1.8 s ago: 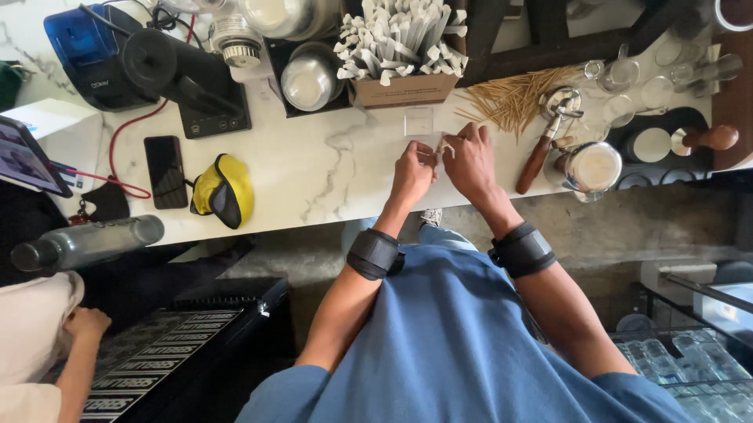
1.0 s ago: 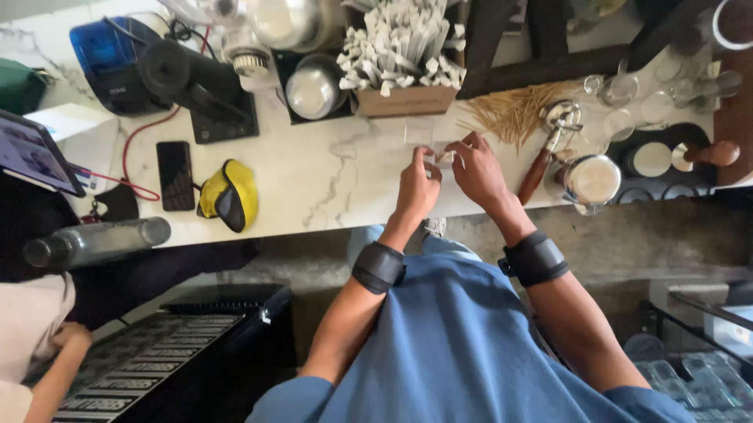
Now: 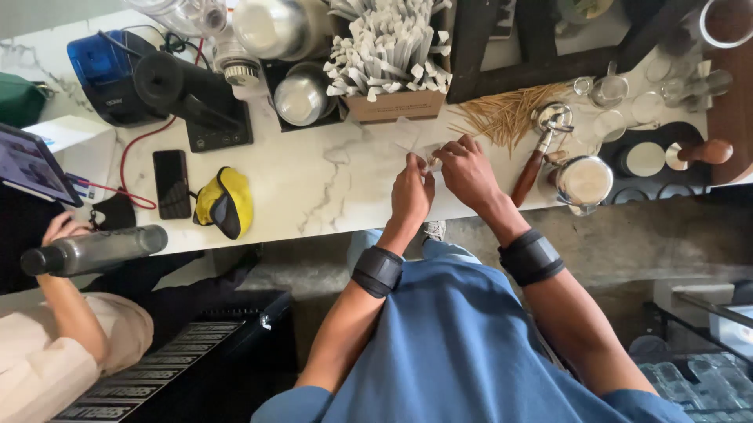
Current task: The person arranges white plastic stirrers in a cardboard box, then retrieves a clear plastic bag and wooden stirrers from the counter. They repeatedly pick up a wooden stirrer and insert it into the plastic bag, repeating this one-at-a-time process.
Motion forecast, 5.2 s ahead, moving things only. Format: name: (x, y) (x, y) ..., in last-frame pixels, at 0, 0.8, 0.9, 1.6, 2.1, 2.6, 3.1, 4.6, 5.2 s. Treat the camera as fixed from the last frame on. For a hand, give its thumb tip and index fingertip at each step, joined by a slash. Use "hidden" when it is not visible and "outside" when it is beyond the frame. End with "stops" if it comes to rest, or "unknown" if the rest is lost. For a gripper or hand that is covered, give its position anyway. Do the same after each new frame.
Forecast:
small bunch of wooden sticks: hidden hidden hidden hidden hidden (504, 138) (441, 168) (428, 162) hidden
left hand: (427, 171)/(420, 164) (448, 179)/(440, 181) (472, 179)/(471, 177) (487, 166)/(489, 132) (485, 160)/(491, 138) (470, 147)/(475, 145) (438, 157)/(439, 159) (431, 167)/(429, 153) (409, 167)/(408, 176)
right hand: (447, 168)/(436, 156) (481, 152)/(475, 134) (505, 141)/(513, 116) (514, 114)/(515, 117) (509, 116)/(515, 124) (506, 133)/(502, 142) (444, 173)/(437, 177) (439, 155)/(436, 151) (427, 169)/(422, 159)

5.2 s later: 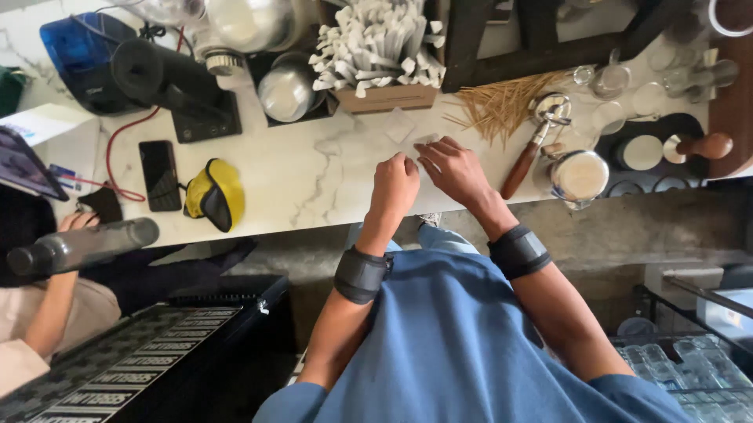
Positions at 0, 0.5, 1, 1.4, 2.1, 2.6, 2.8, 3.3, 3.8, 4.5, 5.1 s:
small bunch of wooden sticks: hidden hidden hidden (487, 130) (478, 135) (473, 136) (464, 136) (462, 150) (448, 142) stops
left hand: (408, 159)/(407, 168) (479, 144)/(480, 125) (482, 136)/(479, 133) (490, 130)/(489, 134) (483, 132)/(486, 133) (476, 132)/(481, 135) (469, 132)/(471, 136) (460, 154)/(468, 162) (448, 143)/(456, 144) (456, 141)/(460, 138) (454, 149)/(459, 143)
right hand: (427, 161)/(422, 151) (510, 119)/(515, 117) (502, 120)/(508, 124) (515, 121)/(515, 124) (490, 137)/(491, 139) (485, 156)/(485, 142) (492, 156)/(493, 151) (474, 150)/(474, 142) (465, 157)/(459, 143) (473, 152)/(454, 143) (461, 162)/(442, 158)

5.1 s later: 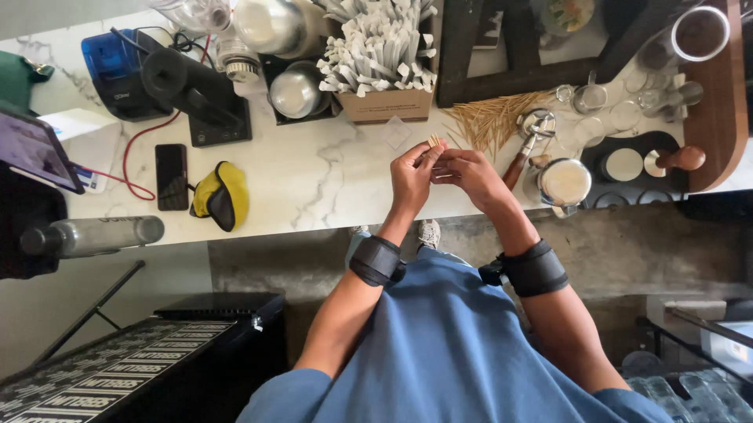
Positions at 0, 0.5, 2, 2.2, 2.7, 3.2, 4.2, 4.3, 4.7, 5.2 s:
small bunch of wooden sticks: (434, 143) (441, 160) hidden hidden hidden hidden hidden hidden hidden hidden
small bunch of wooden sticks: hidden hidden hidden hidden hidden hidden (466, 146) (462, 152) (454, 147) (437, 147)
left hand: (440, 148)/(445, 144) (440, 166)/(445, 163) (403, 155)/(407, 154) (421, 144)/(427, 143) (481, 142)/(485, 115) (473, 141)/(475, 125) (458, 150)/(465, 150) (458, 148)/(464, 153) (451, 145)/(457, 148) (435, 139)/(439, 139)
right hand: (448, 162)/(431, 159) (455, 162)/(432, 143) (428, 161)/(420, 153) (438, 149)/(432, 143) (499, 122)/(508, 103) (496, 124)/(501, 116) (478, 149)/(478, 147) (470, 154)/(470, 152) (461, 158)/(459, 154) (462, 156)/(461, 153)

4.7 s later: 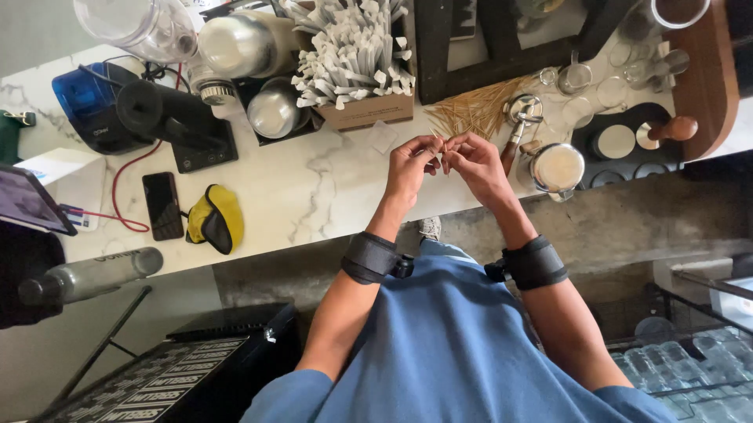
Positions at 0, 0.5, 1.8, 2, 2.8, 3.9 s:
small bunch of wooden sticks: (440, 143) (423, 145) (435, 153) (444, 147) (436, 141) (436, 157)
left hand: (437, 141)/(443, 144) (420, 138)/(424, 137) (433, 146)/(437, 147) (441, 146)/(445, 145) (429, 140)/(433, 138) (436, 159)/(439, 155)
right hand: (448, 154)/(446, 150) (450, 151)/(448, 148) (463, 142)/(462, 123) (450, 142)/(455, 143) (445, 149)/(442, 141) (439, 158)/(426, 141)

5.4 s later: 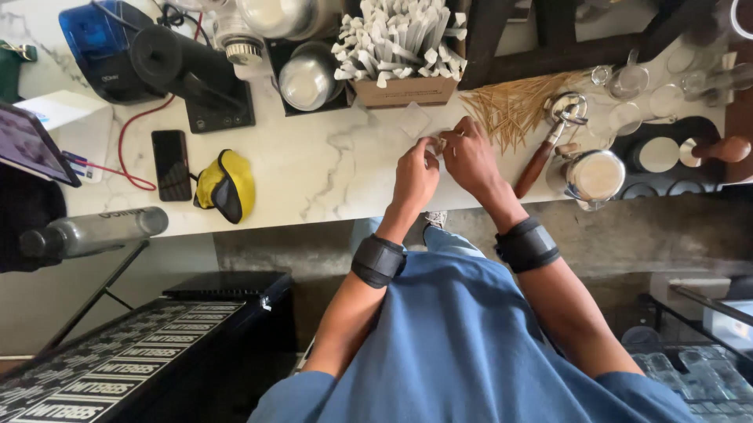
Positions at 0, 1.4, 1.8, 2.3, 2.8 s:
left hand: (430, 154)/(434, 142) (440, 162)/(431, 142) (485, 168)/(486, 157) (493, 161)/(495, 134) (496, 159)/(497, 154)
right hand: (448, 147)/(443, 138) (454, 152)/(441, 137) (509, 133)/(528, 111) (503, 135)/(515, 124) (520, 128)/(520, 121)

